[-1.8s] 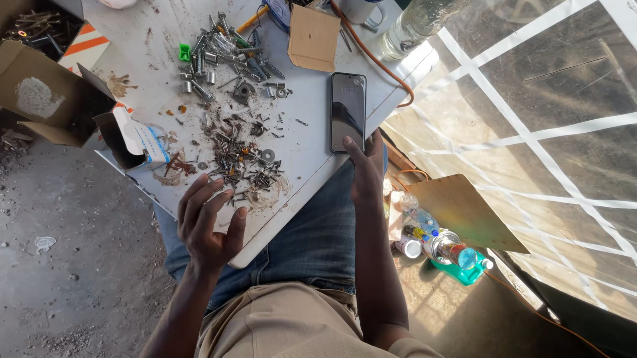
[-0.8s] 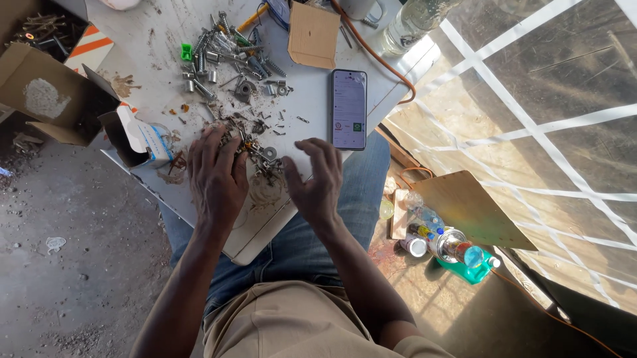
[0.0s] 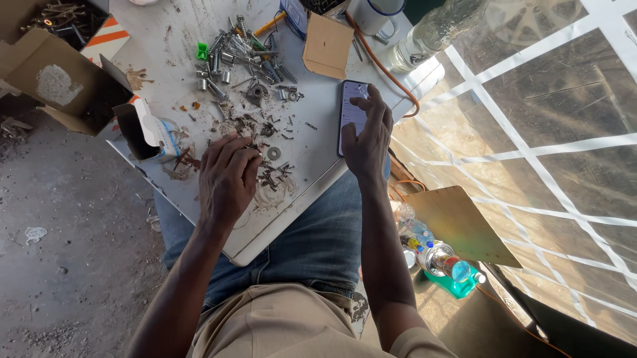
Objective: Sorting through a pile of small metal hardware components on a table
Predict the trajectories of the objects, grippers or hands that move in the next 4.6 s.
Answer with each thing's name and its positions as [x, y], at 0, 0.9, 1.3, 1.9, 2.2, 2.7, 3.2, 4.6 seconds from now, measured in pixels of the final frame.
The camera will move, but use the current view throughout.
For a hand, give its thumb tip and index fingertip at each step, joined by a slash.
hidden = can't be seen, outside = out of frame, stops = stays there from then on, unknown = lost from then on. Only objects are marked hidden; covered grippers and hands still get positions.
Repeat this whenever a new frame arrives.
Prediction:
left hand: [261, 157]/[255, 154] [245, 154]/[243, 153] [242, 152]/[243, 141] [233, 149]/[234, 138] [244, 153]/[247, 144] [229, 153]/[232, 145] [213, 151]/[211, 147] [237, 161]/[230, 147]
right hand: [353, 127]/[371, 88] [346, 126]/[361, 87] [349, 126]/[364, 89] [299, 142]/[297, 125] [256, 161]/[259, 148] [283, 150]/[281, 139] [274, 143]/[274, 131] [269, 149]/[262, 155]

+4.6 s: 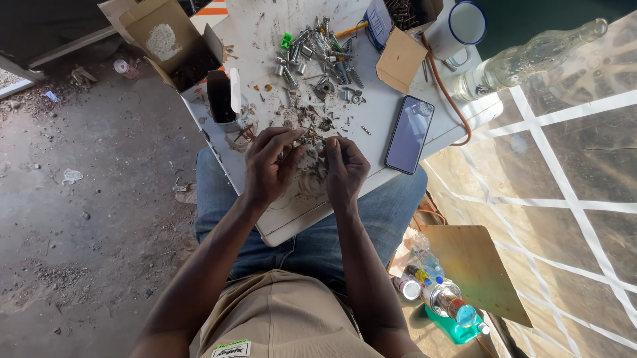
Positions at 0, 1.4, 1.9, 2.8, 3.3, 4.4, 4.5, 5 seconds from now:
left hand: [304, 142]/[303, 128] [311, 143]/[312, 148] [315, 140]/[320, 144] [308, 134]/[316, 134] [310, 133]/[318, 141] [291, 124]/[299, 137] [296, 128]/[304, 138] [307, 147]/[311, 138]
right hand: [333, 139]/[324, 143] [335, 140]/[327, 146] [337, 140]/[329, 146] [340, 141]/[330, 146] [330, 142]/[323, 148] [329, 143]/[322, 149] [331, 143]/[322, 150] [346, 140]/[332, 147]

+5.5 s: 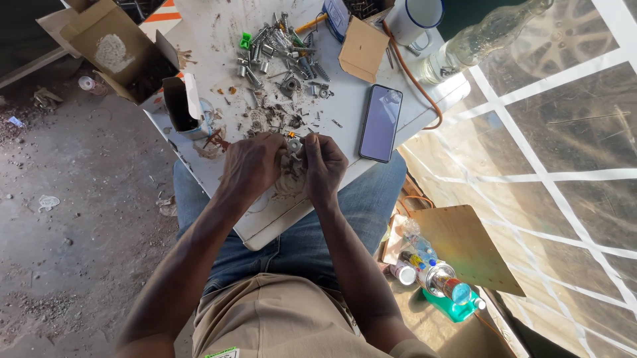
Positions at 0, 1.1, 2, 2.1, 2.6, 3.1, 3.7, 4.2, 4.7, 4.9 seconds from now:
handful of thin nails: hidden [245, 159] hidden hidden hidden [257, 184] hidden hidden hidden hidden
left hand: [283, 147]/[283, 142] [243, 156]/[244, 182] [272, 163]/[279, 177] [270, 162]/[278, 173] [276, 168]/[285, 175] [256, 170]/[265, 175] [285, 173]/[287, 174] [259, 170]/[272, 163] [269, 165]/[275, 167] [265, 163]/[271, 167]
right hand: [315, 135]/[304, 141] [303, 173]/[305, 178] [296, 172]/[292, 181] [296, 173]/[292, 182] [300, 169]/[294, 178] [305, 171]/[299, 177] [300, 172]/[298, 176] [300, 171]/[297, 176] [295, 173]/[294, 179] [294, 174]/[293, 179]

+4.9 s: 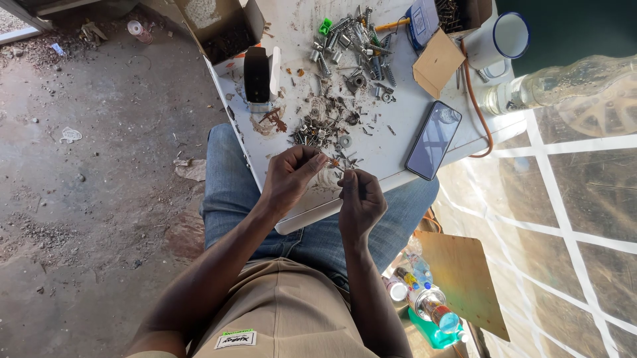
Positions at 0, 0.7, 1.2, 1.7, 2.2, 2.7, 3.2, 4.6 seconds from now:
handful of thin nails: hidden hidden outside outside [437, 13] [418, 10] [413, 10] outside
left hand: [325, 152]/[328, 158] outside outside outside outside outside outside outside
right hand: [350, 170]/[346, 175] [361, 146]/[360, 147] [358, 146]/[358, 151] [377, 148]/[371, 152] [379, 148]/[372, 151] [375, 146]/[367, 152] [375, 147]/[367, 153] [364, 148]/[362, 155]

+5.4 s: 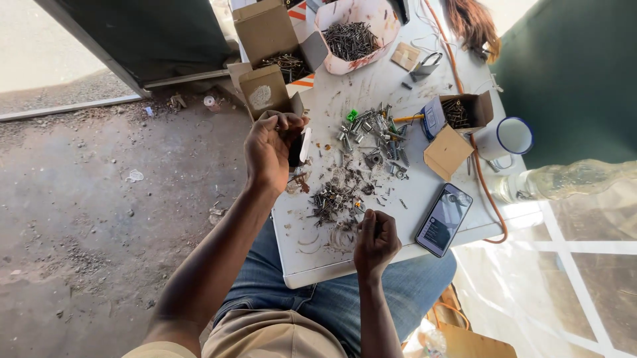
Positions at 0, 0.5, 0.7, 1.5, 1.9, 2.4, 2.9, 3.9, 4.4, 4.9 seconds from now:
handful of thin nails: [283, 130] [296, 135] [301, 147] [315, 186] [327, 194] [371, 215] [383, 195] [343, 190] [299, 196] hidden
left hand: [274, 118]/[280, 127] [293, 126]/[296, 135] [313, 132]/[316, 136] [317, 188]/[318, 178] [326, 197]/[328, 187] [371, 214]/[377, 207] [388, 195]/[385, 197] [347, 187]/[347, 189] [308, 197]/[306, 202] [272, 115]/[269, 120]
right hand: [371, 211]/[364, 221] [376, 206]/[374, 212] [380, 212]/[377, 218] [435, 241]/[457, 229] [440, 245]/[458, 236] [392, 227]/[397, 222] [389, 224]/[390, 220] [388, 221]/[387, 222] [375, 219]/[375, 221] [383, 220]/[382, 224]

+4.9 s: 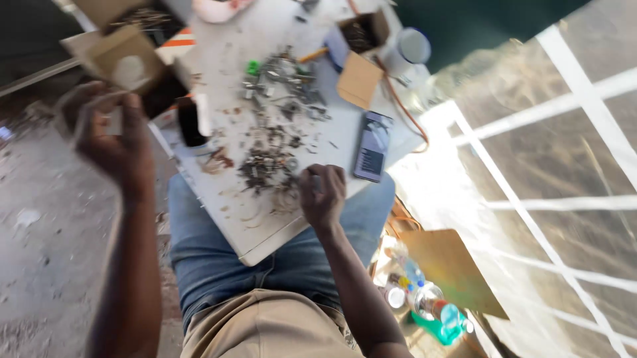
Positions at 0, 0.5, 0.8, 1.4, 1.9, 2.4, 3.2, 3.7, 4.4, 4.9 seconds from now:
small silver screw: hidden hidden hidden hidden hidden hidden [262, 166] [261, 167] [240, 159] [232, 155]
left hand: [129, 91]/[128, 99] [147, 130]/[129, 124] [156, 123]/[123, 111] [184, 166]/[168, 171] [243, 171]/[242, 165] [260, 160]/[260, 159] [263, 167]/[259, 164] [260, 168]/[258, 166] [240, 163]/[239, 163] [228, 157]/[228, 155]
right hand: [307, 171]/[307, 174] [312, 170]/[313, 173] [315, 172]/[315, 175] [309, 169]/[312, 169] [287, 176]/[292, 176] [297, 169]/[301, 172] [265, 169]/[267, 171] [295, 170]/[290, 173] [272, 155]/[274, 150] [264, 160]/[266, 161]

